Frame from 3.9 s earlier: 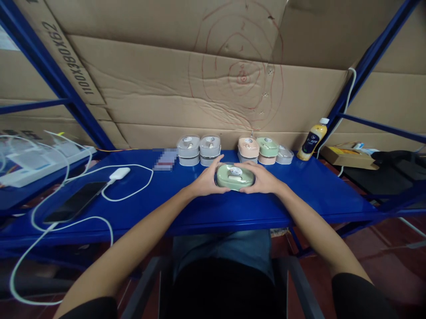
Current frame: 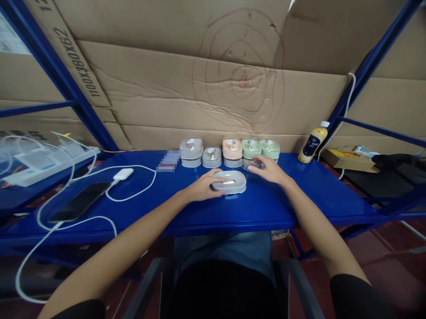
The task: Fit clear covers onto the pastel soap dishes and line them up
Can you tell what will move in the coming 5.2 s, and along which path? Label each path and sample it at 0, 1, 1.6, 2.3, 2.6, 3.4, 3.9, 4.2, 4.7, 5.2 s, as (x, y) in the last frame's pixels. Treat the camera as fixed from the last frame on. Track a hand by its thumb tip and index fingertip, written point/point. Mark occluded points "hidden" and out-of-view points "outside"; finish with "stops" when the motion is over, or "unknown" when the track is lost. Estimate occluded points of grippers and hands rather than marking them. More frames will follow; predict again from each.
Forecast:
gray soap dish: (230, 182) (221, 173) (227, 182) (227, 183) (237, 184) (286, 161) stops
gray soap dish: (212, 158) (212, 158) (212, 158) (212, 158) (212, 158) (212, 158) (212, 157) (212, 162) (231, 183) (232, 180)
clear plastic cover: (254, 164) (254, 166) (229, 177) (229, 179) (237, 180) (286, 157) stops
clear plastic cover: (212, 154) (212, 154) (212, 154) (212, 154) (212, 154) (212, 154) (213, 153) (212, 157) (230, 180) (248, 164)
left hand: (224, 193)/(229, 182) (218, 182)/(218, 175) (229, 195)/(223, 164) (230, 196)/(224, 165) (229, 195)/(224, 167) (226, 191)/(225, 171) (219, 172)/(220, 153) (220, 175)/(219, 162) (228, 199)/(232, 169) (230, 193)/(231, 168)
right hand: (246, 168)/(247, 160) (247, 172)/(251, 165) (224, 189)/(228, 167) (225, 194)/(225, 172) (243, 199)/(234, 170) (289, 154)/(294, 156) (299, 149)/(293, 153) (286, 147)/(284, 159) (228, 197)/(226, 170) (242, 175)/(241, 160)

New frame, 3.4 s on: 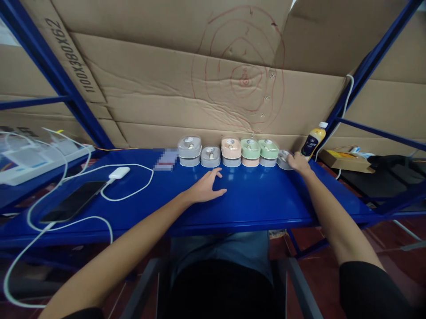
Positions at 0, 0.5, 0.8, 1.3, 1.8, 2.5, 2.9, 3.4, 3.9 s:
gray soap dish: (210, 157) (212, 156) (212, 161) (230, 183) (231, 180) (218, 169) (229, 177) (234, 181) (238, 180)
clear plastic cover: (210, 153) (212, 152) (211, 157) (230, 179) (247, 163) (250, 163) (253, 163) (236, 178) (238, 176)
left hand: (225, 190)/(224, 171) (218, 171)/(218, 152) (219, 175)/(218, 161) (227, 199)/(231, 168) (229, 193)/(230, 167) (216, 176)/(214, 172) (226, 187)/(225, 178) (234, 196)/(227, 161) (233, 190)/(228, 160)
right hand: (287, 154)/(292, 156) (297, 149)/(291, 153) (285, 147)/(283, 158) (227, 197)/(225, 169) (241, 174)/(240, 159) (249, 166)/(247, 160) (250, 164)/(247, 160) (231, 189)/(229, 170) (241, 193)/(233, 167)

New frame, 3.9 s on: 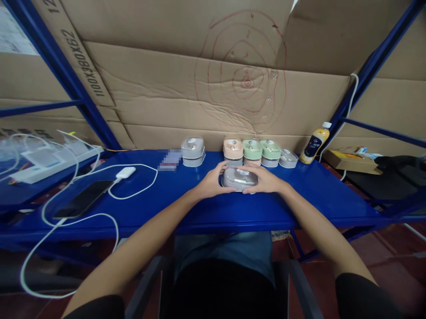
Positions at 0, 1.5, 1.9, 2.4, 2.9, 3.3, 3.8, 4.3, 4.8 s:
gray soap dish: (239, 180) (286, 151) stops
gray soap dish: (193, 148) (195, 148) (198, 141) (235, 180) (234, 180) (234, 176) (217, 167) (238, 183) (236, 181)
clear plastic cover: (240, 176) (286, 147) stops
clear plastic cover: (193, 144) (195, 144) (199, 138) (235, 177) (255, 168) (256, 166) (255, 165) (254, 164) (238, 178)
left hand: (235, 191)/(229, 161) (203, 151)/(187, 137) (206, 150)/(196, 135) (232, 194)/(238, 167) (229, 192)/(237, 179) (232, 184)/(234, 179) (218, 174)/(215, 170) (234, 196)/(239, 172) (239, 196)/(234, 160)
right hand: (243, 194)/(234, 167) (300, 138)/(295, 141) (308, 140)/(296, 145) (233, 195)/(229, 166) (250, 176)/(247, 164) (252, 174)/(249, 163) unknown

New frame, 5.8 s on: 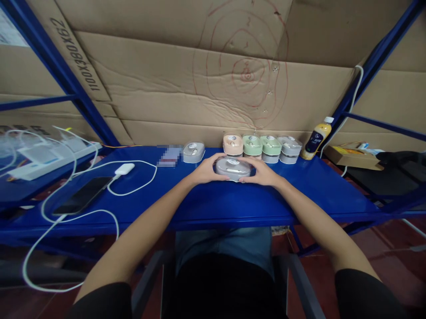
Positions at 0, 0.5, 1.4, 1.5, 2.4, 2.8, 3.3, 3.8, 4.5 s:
green soap dish with clear cover: (271, 144) (271, 144) (271, 144) (271, 144) (261, 145) (257, 144) (250, 144) (249, 144) (245, 145)
green soap dish with clear cover: (252, 144) (252, 144) (252, 144) (252, 144) (242, 145) (238, 144) (231, 144) (230, 144) (225, 144)
peach soap dish with clear cover: (233, 144) (233, 144) (233, 144) (233, 144) (223, 144) (218, 144) (210, 144) (209, 143) (204, 143)
peach soap dish with clear cover: (252, 158) (252, 158) (252, 158) (252, 158) (243, 159) (238, 160) (231, 159) (230, 159) (226, 159)
gray soap dish with clear cover: (233, 158) (233, 158) (233, 158) (233, 158) (223, 159) (219, 159) (212, 159) (211, 159) (206, 159)
gray soap dish with clear cover: (270, 159) (270, 159) (270, 159) (270, 159) (261, 158) (256, 159) (250, 159) (249, 159) (245, 159)
gray soap dish: (288, 159) (288, 159) (288, 159) (288, 159) (279, 159) (275, 159) (269, 159) (268, 159) (264, 159)
gray soap dish: (290, 146) (290, 146) (290, 146) (290, 146) (281, 146) (276, 146) (269, 145) (268, 145) (264, 146)
gray soap dish: (233, 168) (234, 173) (311, 164) (308, 161) (296, 158) (291, 155) (286, 154) (285, 154) (281, 155)
gray soap dish: (194, 152) (194, 152) (194, 152) (194, 152) (194, 152) (194, 151) (193, 151) (192, 152) (170, 130)
clear plastic cover: (290, 143) (290, 143) (290, 143) (290, 143) (281, 142) (276, 142) (269, 142) (268, 142) (264, 142)
clear plastic cover: (233, 165) (234, 170) (311, 161) (308, 159) (297, 155) (291, 152) (286, 152) (285, 152) (281, 152)
clear plastic cover: (194, 149) (194, 149) (194, 149) (194, 149) (194, 149) (196, 148) (192, 147) (192, 149) (170, 127)
left hand: (229, 180)/(228, 155) (227, 185)/(227, 159) (228, 179)/(226, 169) (228, 179)/(226, 169) (228, 179)/(226, 171) (204, 154)/(200, 142) (202, 156)/(197, 144) (200, 156)/(190, 146) (179, 137)/(160, 126)
right hand: (239, 181)/(235, 159) (239, 187)/(235, 164) (305, 169)/(322, 162) (302, 167)/(319, 162) (289, 162)/(304, 154) (284, 159)/(297, 150) (279, 159)/(290, 148) (280, 161)/(297, 148) (277, 162)/(286, 149)

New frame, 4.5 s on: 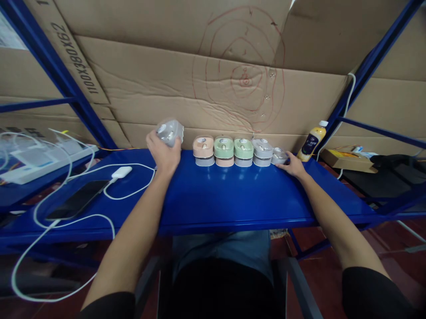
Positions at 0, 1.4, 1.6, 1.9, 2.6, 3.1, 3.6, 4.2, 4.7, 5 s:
green soap dish with clear cover: (244, 148) (234, 147) stops
green soap dish with clear cover: (224, 147) (214, 147) stops
peach soap dish with clear cover: (203, 146) (193, 146) stops
peach soap dish with clear cover: (224, 162) (215, 162) stops
gray soap dish with clear cover: (204, 162) (194, 162) stops
gray soap dish with clear cover: (244, 162) (234, 162) stops
gray soap dish: (262, 162) (253, 162) stops
gray soap dish: (262, 149) (253, 148) stops
gray soap dish: (170, 134) (236, 181) (237, 180) (237, 175) (224, 169) (236, 178) (241, 181) (243, 183) stops
clear plastic cover: (262, 145) (253, 145) stops
clear plastic cover: (169, 130) (258, 162) (267, 162) (266, 164) (268, 167) (267, 167) (266, 165) stops
cream soap dish base: hidden (239, 188) (239, 188) (239, 188) (239, 188) (239, 188) (244, 192) stops
left hand: (178, 140)/(159, 129) (232, 192)/(238, 170) (234, 192)/(239, 180) (234, 183)/(237, 177) (224, 176)/(219, 175) (234, 188)/(232, 181) (235, 195)/(239, 183) (235, 195)/(245, 184) stops
right hand: (275, 165)/(284, 152) (252, 167)/(251, 159) (259, 162)/(258, 163) (257, 164)/(256, 166) (259, 161)/(259, 170) (259, 162)/(258, 169) (256, 165)/(255, 168) stops

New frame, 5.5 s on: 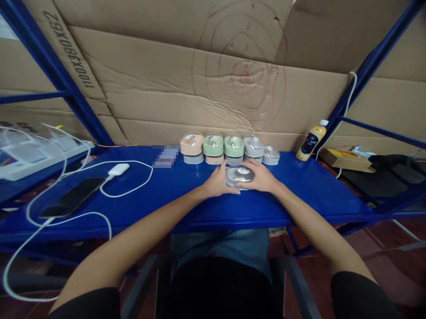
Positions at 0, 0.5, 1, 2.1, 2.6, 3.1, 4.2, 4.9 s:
gray soap dish: (239, 178) (238, 179) (237, 178) (235, 175) (237, 169) hidden (272, 147) (271, 147)
clear plastic cover: (241, 174) (239, 174) (238, 174) (235, 171) (237, 165) hidden (272, 144) (271, 144)
left hand: (240, 195)/(230, 159) (240, 195)/(230, 159) (240, 194)/(231, 160) (229, 186)/(231, 163) (231, 179)/(228, 153) (228, 167)/(222, 148) (224, 166)/(222, 153) (224, 166)/(223, 159)
right hand: (236, 186)/(236, 166) (232, 187)/(233, 166) (232, 189)/(231, 167) (243, 189)/(236, 162) (245, 183)/(241, 155) unknown

